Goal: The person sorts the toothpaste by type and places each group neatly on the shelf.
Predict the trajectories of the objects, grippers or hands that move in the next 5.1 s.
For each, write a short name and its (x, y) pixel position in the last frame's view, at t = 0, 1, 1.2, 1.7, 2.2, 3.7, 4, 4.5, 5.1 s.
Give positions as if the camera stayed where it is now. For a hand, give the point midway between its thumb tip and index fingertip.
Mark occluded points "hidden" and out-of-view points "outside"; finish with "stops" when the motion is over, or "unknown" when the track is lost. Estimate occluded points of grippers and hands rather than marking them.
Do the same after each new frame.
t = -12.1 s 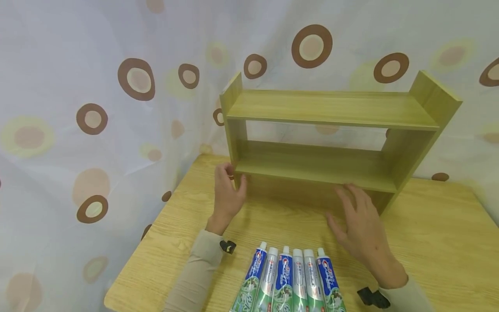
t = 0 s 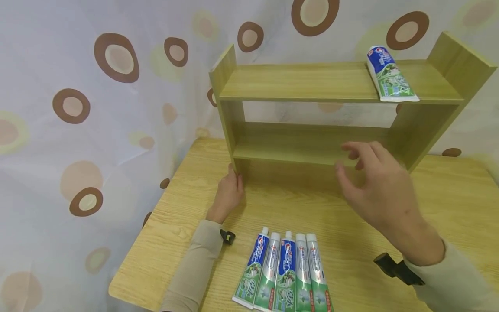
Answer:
silver and green toothpaste tube: (317, 272) (317, 272) (317, 272) (317, 272) (317, 272) (319, 274) (321, 273) (323, 273) (331, 260)
right hand: (342, 159) (314, 204) (312, 210) (307, 223) (304, 232) (309, 247) (309, 250) (311, 250) (320, 234)

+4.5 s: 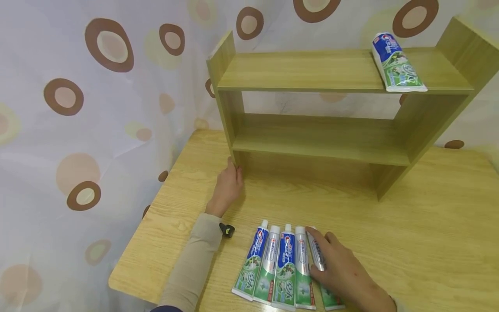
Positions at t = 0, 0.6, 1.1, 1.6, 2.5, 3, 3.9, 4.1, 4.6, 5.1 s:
silver and green toothpaste tube: (323, 267) (332, 254) (340, 234) (353, 211) (366, 177) (366, 170) (366, 160) (365, 155) (362, 147) (362, 143)
right hand: (311, 243) (321, 228) (330, 212) (345, 191) (361, 160) (363, 154) (361, 144) (360, 139) (358, 132) (360, 130)

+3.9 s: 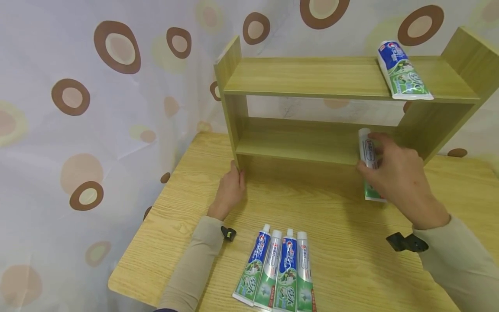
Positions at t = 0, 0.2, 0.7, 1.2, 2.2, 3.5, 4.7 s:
silver and green toothpaste tube: (370, 166) (370, 160) (366, 153) (366, 148) stops
right hand: (365, 150) (364, 145) (362, 137) (364, 136) (364, 138) (364, 139) (355, 161)

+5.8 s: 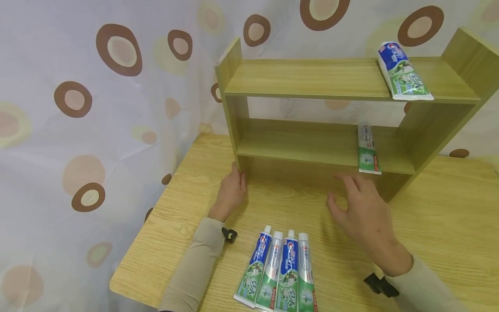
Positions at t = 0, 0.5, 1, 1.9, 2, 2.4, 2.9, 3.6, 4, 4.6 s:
right hand: (336, 185) (327, 196) (322, 202) (309, 216) (308, 217) (304, 226) (303, 234) (301, 245) (301, 249) (299, 250)

